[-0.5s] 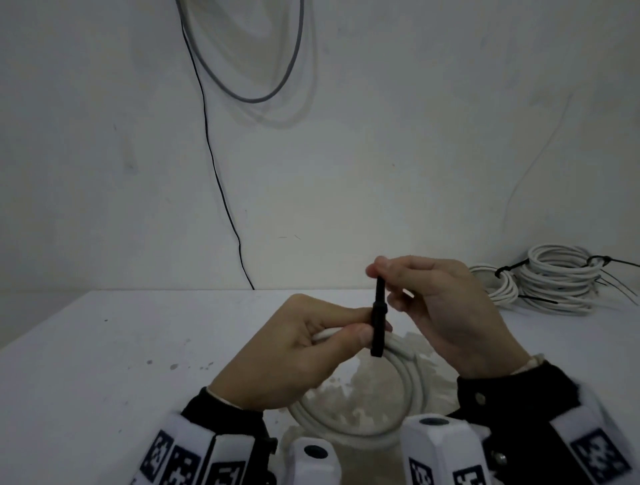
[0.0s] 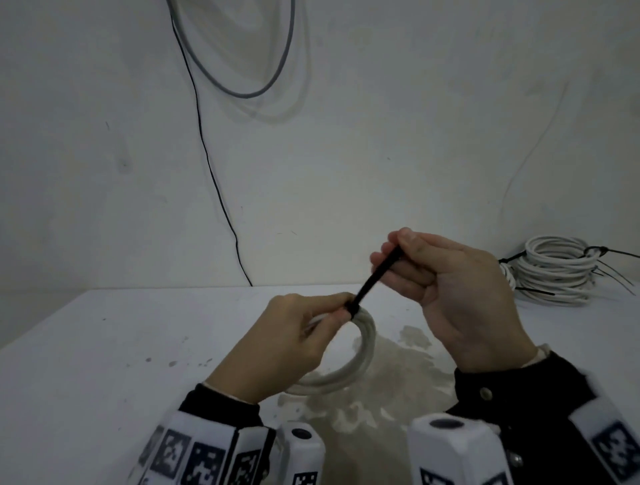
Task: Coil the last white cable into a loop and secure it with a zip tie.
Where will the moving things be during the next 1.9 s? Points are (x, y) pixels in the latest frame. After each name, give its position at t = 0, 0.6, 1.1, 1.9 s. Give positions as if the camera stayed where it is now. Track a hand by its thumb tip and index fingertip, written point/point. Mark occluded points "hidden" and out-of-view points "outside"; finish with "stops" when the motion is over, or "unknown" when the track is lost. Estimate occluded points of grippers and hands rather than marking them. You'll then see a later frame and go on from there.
coiled white cable with black zip tie: (330, 353) (339, 352) (339, 359) (302, 321)
left hand: (354, 309)/(373, 306) (350, 306)/(372, 291) (360, 307)/(375, 315) (280, 252)/(252, 289)
right hand: (397, 233)/(389, 242) (389, 242)/(375, 250) (351, 272)/(349, 278) (329, 272)/(317, 287)

